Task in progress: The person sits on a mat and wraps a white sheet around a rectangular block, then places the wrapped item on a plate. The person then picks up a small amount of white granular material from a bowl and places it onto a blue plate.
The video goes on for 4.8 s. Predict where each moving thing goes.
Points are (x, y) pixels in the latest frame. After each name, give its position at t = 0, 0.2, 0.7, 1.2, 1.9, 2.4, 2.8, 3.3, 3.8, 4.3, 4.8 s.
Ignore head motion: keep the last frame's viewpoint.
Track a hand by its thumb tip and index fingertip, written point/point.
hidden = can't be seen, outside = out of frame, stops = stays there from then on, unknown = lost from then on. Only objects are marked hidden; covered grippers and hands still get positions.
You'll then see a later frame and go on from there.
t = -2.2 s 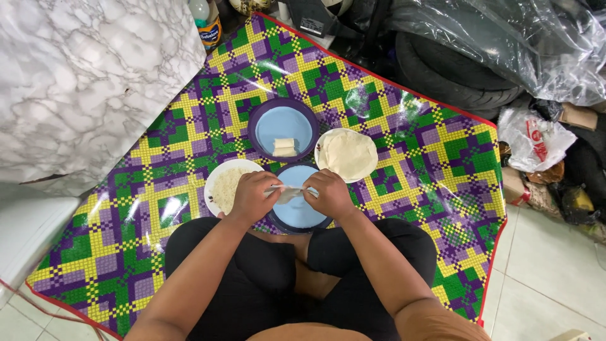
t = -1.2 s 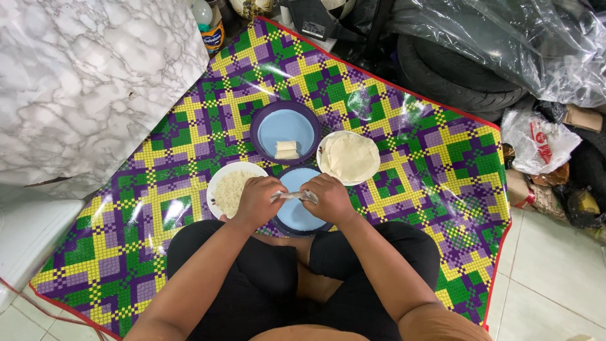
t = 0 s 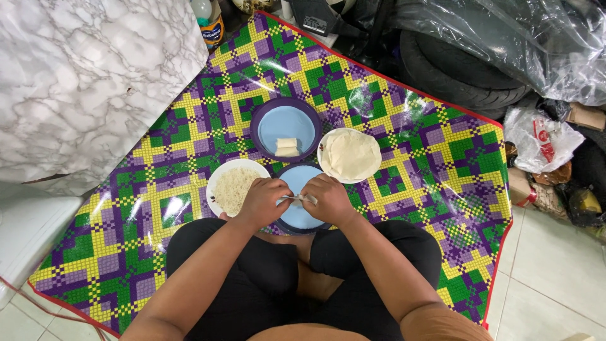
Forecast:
thin white wrapper sheet: (296, 198) (298, 197) (296, 196) (296, 198) (297, 197) (297, 196) (299, 198) (300, 201) (296, 199) (296, 182) (292, 191)
left hand: (292, 199)/(290, 197) (294, 199)/(293, 195) (287, 197)/(289, 193) (294, 199)/(294, 190) (291, 197)/(291, 193) (291, 196)/(292, 194) (293, 197)/(295, 193) (291, 195)/(290, 194) (288, 187)/(288, 187) (277, 180)/(280, 186) (278, 186)/(278, 187)
right hand: (304, 196)/(303, 196) (305, 197)/(302, 196) (307, 196)/(306, 194) (304, 196)/(302, 197) (309, 194)/(306, 194) (305, 196)/(303, 196) (305, 197)/(304, 197) (305, 198)/(304, 196) (308, 199)/(310, 195) (313, 183)/(312, 184) (312, 177)/(312, 178)

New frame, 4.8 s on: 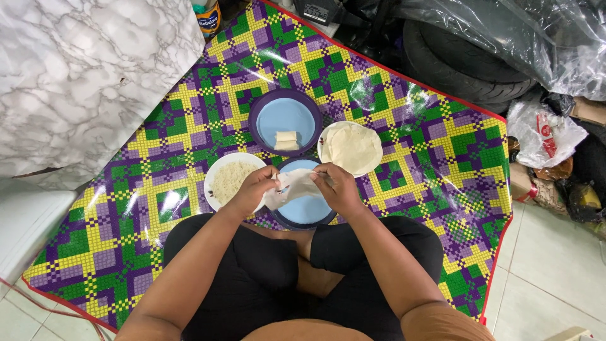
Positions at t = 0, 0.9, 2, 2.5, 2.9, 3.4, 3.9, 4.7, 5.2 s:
left hand: (279, 181)/(279, 182) (292, 196)/(293, 197) (291, 190)/(289, 190) (291, 193)/(288, 189) (289, 190)/(287, 191) (293, 190)/(292, 182) (290, 191)/(290, 189) stops
right hand: (314, 173)/(314, 174) (298, 196)/(296, 192) (304, 192)/(304, 187) (308, 190)/(309, 189) stops

